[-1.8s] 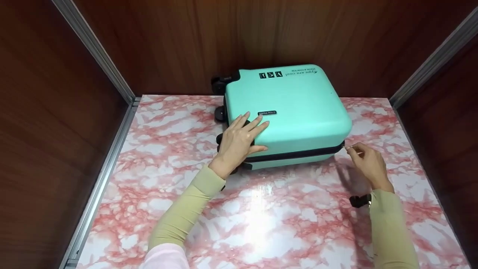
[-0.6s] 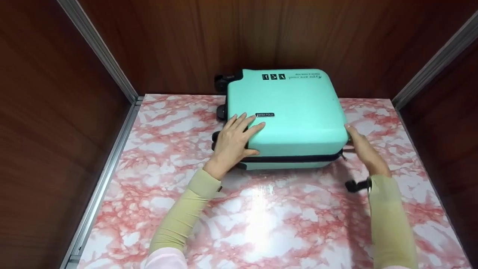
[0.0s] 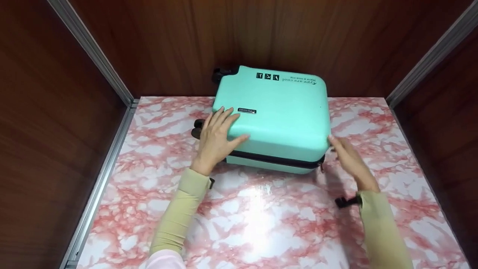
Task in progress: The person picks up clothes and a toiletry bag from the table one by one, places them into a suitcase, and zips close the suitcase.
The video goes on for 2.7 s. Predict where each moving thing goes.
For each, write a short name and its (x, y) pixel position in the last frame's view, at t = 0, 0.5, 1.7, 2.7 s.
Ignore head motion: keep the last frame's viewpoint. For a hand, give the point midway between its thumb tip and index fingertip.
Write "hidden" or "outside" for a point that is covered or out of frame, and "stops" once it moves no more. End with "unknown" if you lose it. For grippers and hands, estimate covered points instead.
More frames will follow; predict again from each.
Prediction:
mint green hard-shell suitcase: (272, 117) (273, 117) (281, 129) (279, 129)
left hand: (248, 123) (246, 121) (236, 107) (243, 130)
right hand: (334, 132) (328, 104) (324, 143) (339, 109)

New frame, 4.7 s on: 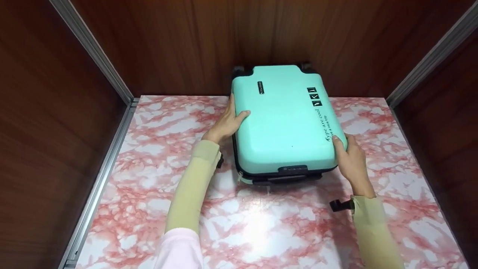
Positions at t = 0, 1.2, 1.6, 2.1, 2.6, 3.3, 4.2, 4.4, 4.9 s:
left hand: (243, 99) (243, 110) (242, 125) (240, 158) (240, 170) (239, 168) (246, 168) (245, 170) (255, 175)
right hand: (343, 132) (341, 136) (340, 135) (341, 132) (330, 138) (328, 141) stops

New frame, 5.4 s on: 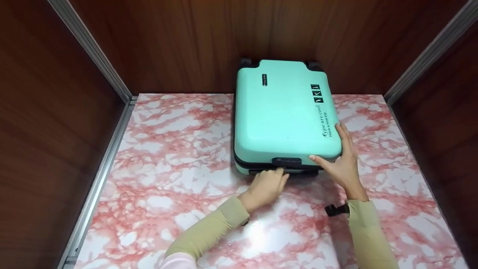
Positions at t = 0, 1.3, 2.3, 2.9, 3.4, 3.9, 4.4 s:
left hand: (288, 175) (270, 145) (271, 143) (269, 143) (267, 143) stops
right hand: (329, 138) (286, 173) (309, 175) (332, 174) (347, 166) (351, 153) (351, 142)

